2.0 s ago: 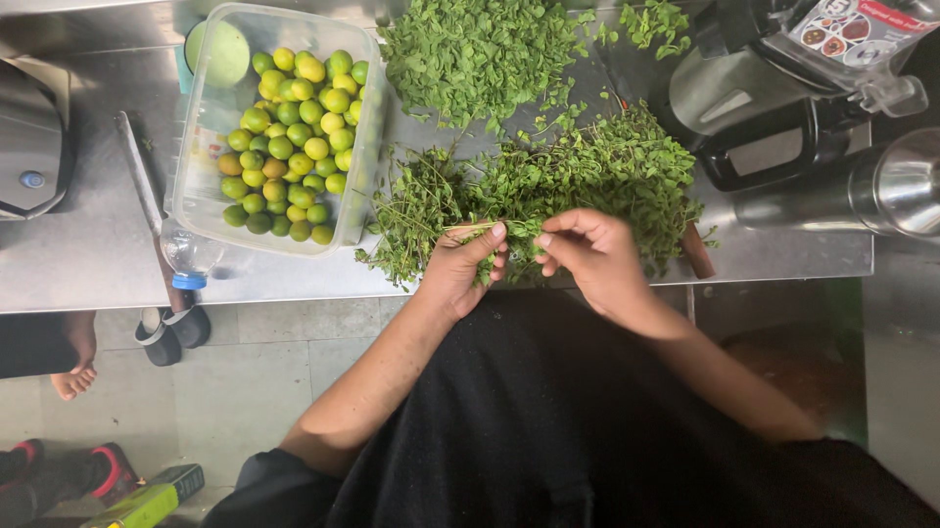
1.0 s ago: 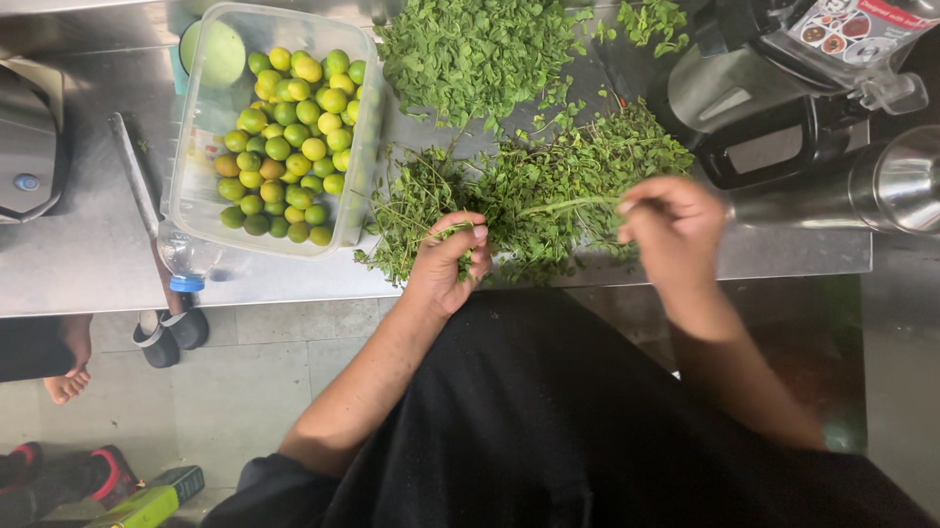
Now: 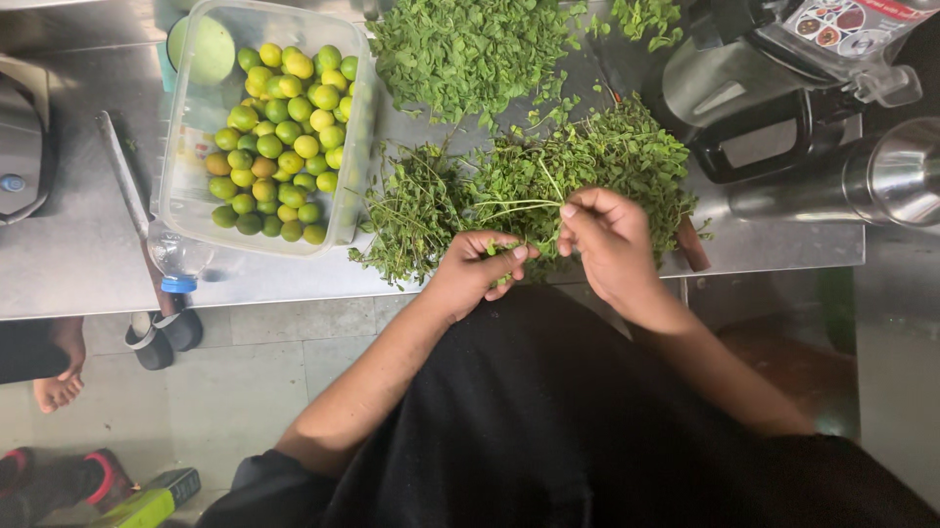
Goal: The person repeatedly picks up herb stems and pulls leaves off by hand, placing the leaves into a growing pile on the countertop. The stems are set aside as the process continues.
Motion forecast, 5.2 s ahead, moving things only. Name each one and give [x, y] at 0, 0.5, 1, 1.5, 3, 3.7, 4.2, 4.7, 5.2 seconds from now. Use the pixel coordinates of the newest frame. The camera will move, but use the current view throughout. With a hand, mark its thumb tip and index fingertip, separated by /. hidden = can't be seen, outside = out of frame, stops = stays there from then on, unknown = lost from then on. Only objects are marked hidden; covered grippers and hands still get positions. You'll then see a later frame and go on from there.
herb sprig: [529, 202] [492, 225] [504, 205] [487, 236] hidden hidden hidden hidden hidden
handful of herb leaves: [501, 264] [496, 273] [476, 263] [493, 263] [486, 253] [519, 266] [436, 105] hidden hidden
left hand: [523, 253]/[533, 254] [515, 248]/[518, 255] [481, 240]/[489, 248] [505, 231]/[505, 247] [461, 213]/[497, 236] [515, 228]/[535, 235] [416, 81]/[432, 74] outside outside
right hand: [568, 210]/[565, 211] [522, 240]/[522, 235] [533, 222]/[524, 208] [519, 255]/[518, 247] [542, 237]/[538, 229] [557, 257]/[546, 242] [562, 237]/[562, 223] [573, 245]/[579, 232] [623, 255]/[632, 243]

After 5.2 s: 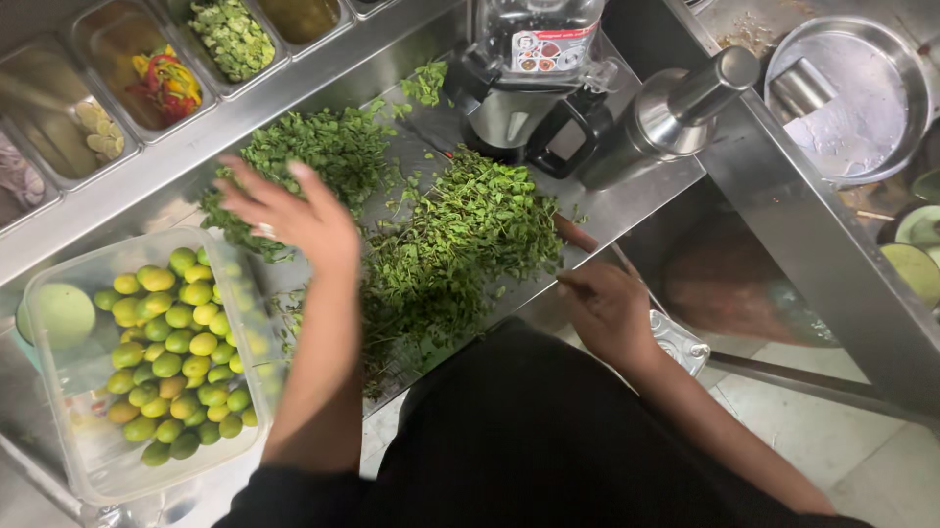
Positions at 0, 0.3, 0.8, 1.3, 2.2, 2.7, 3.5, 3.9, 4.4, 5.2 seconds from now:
herb sprig: hidden hidden hidden hidden hidden [545, 234] [463, 310] [461, 316] [461, 305] [463, 305]
left hand: [297, 170]/[231, 163] [459, 283]/[447, 267] [472, 318]/[462, 308] [529, 284]/[519, 272] [507, 290]/[483, 275] [501, 298]/[477, 274] [461, 328]/[459, 324] [457, 340]/[459, 338] [451, 324]/[466, 326] [446, 327]/[470, 340]
right hand: [565, 291]/[565, 278] [533, 270]/[540, 236] [541, 209]/[537, 185] [541, 271]/[527, 251] [540, 207]/[544, 180] [550, 209]/[548, 211] [484, 292]/[465, 264] [482, 292]/[470, 255] [474, 306]/[469, 301] [489, 273]/[475, 275]

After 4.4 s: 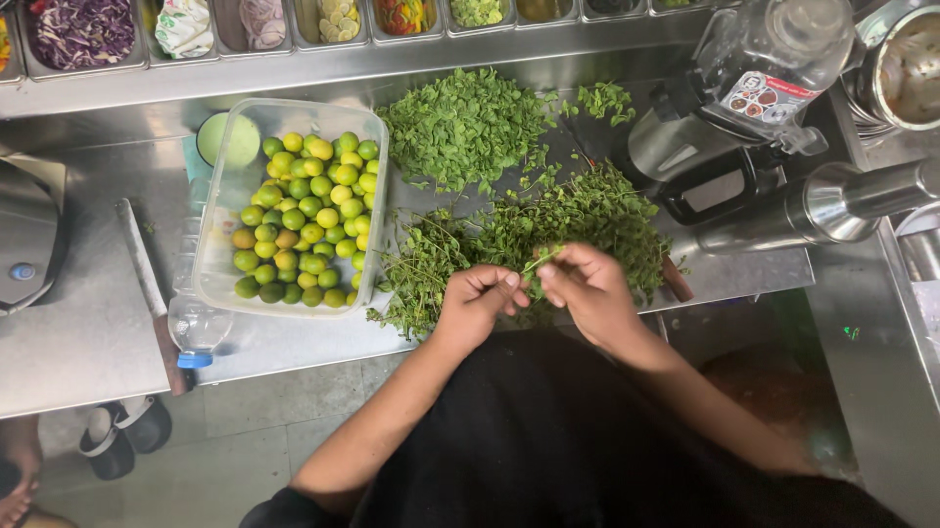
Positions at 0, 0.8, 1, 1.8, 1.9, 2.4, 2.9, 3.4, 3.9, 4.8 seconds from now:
left hand: [514, 279]/[524, 289] [510, 278]/[522, 302] [516, 282]/[524, 306] [440, 256]/[475, 265] [459, 258]/[490, 271] [491, 273]/[501, 280] [534, 299]/[534, 289] [532, 299]/[529, 302] [529, 299]/[525, 305] [525, 295]/[517, 301]
right hand: [549, 270]/[547, 263] [577, 249]/[565, 244] [568, 263]/[556, 251] [582, 255]/[591, 256] [570, 274]/[584, 268] [555, 282]/[566, 278] [547, 271]/[547, 274] [560, 256]/[561, 266] [566, 256]/[564, 259] [564, 265]/[560, 260]

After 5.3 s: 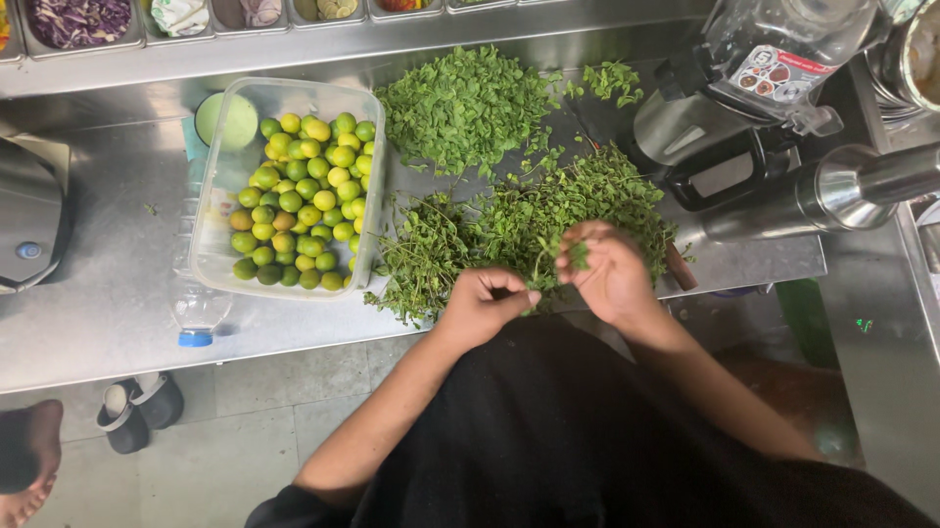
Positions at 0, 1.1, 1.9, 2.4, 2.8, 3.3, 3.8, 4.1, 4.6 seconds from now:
herb sprig: hidden hidden hidden hidden hidden hidden [636, 235] [620, 255] [591, 243]
left hand: [535, 297]/[528, 304] [527, 299]/[517, 307] [488, 275]/[472, 281] [526, 296]/[514, 292] [560, 267]/[551, 250] [568, 252]/[578, 217] [548, 248]/[548, 201] [602, 266]/[619, 237] [550, 261]/[551, 264]
right hand: [589, 240]/[574, 233] [579, 266]/[577, 264] [609, 235]/[621, 248] [594, 255]/[596, 251] [594, 251]/[599, 241] [606, 258]/[606, 250] [660, 230]/[664, 219] [644, 242]/[641, 238] [629, 212]/[623, 212]

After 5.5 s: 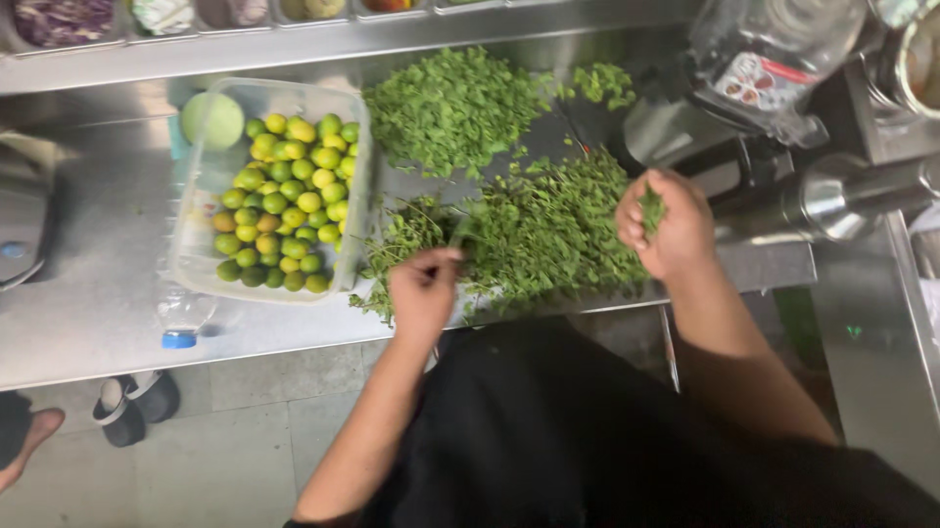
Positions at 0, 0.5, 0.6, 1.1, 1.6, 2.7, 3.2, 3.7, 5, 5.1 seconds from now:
herb sprig: hidden hidden [574, 259] [574, 243] [514, 265] [515, 267] [507, 275] [454, 289] hidden hidden
handful of herb leaves: [651, 210] hidden hidden hidden hidden [559, 253] hidden hidden [638, 233] [634, 244]
left hand: [453, 258]/[460, 255] [446, 262]/[428, 240] [451, 263]/[435, 243] [494, 276]/[484, 242] [496, 285]/[494, 277] [499, 289]/[508, 295] [500, 286]/[507, 294] [455, 254]/[460, 260] [391, 261]/[357, 238] [410, 272]/[360, 237]
right hand: [656, 177]/[646, 198] [575, 267]/[586, 256] [584, 264]/[590, 257] [605, 244]/[604, 236] [539, 267]/[556, 252] [558, 263]/[540, 247] [583, 236]/[590, 259] [548, 330]/[590, 342] [652, 219]/[637, 232] [646, 230]/[627, 238]

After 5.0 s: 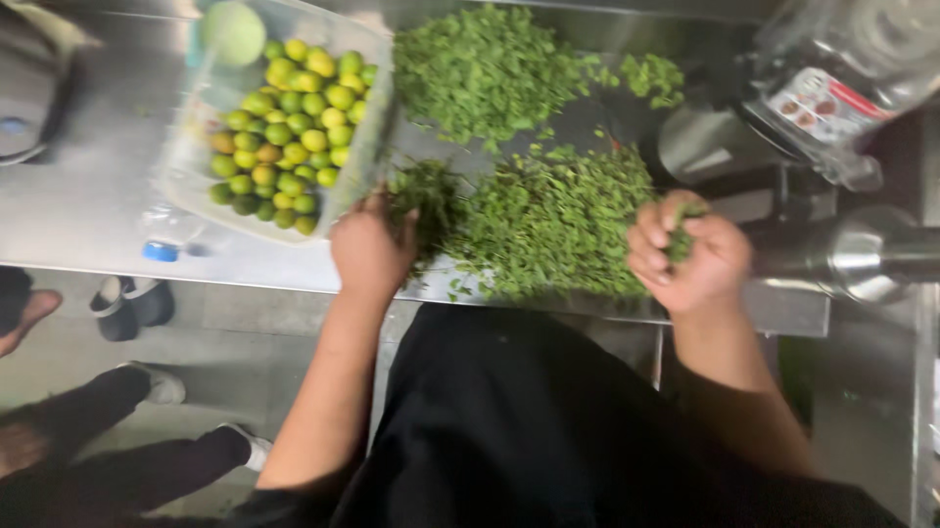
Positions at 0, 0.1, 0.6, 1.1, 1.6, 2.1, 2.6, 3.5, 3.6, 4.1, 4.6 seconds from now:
pile of leafy herb stems: [555, 223] [555, 223] [555, 223] [555, 223] [555, 223] [509, 142] [541, 189] [574, 224] stops
handful of herb leaves: [680, 238] [673, 249] [663, 251] hidden hidden hidden hidden hidden hidden hidden hidden
left hand: [412, 214]/[382, 182] [429, 229]/[386, 182] [507, 267]/[490, 239] [529, 267]/[515, 242] [502, 272]/[504, 247] [537, 278]/[528, 235] [545, 271]/[540, 229] [554, 293]/[553, 260] [552, 292]/[556, 257] [548, 288]/[551, 253] [541, 292]/[549, 256]
right hand: [700, 226]/[679, 236] [690, 237]/[667, 240] [673, 216]/[660, 223] [637, 68]/[607, 76] [573, 257]/[619, 209] [552, 265]/[550, 228] [590, 249]/[628, 191] [616, 242]/[621, 221] [634, 241]/[642, 220] [654, 240]/[653, 217] [644, 253]/[640, 240]

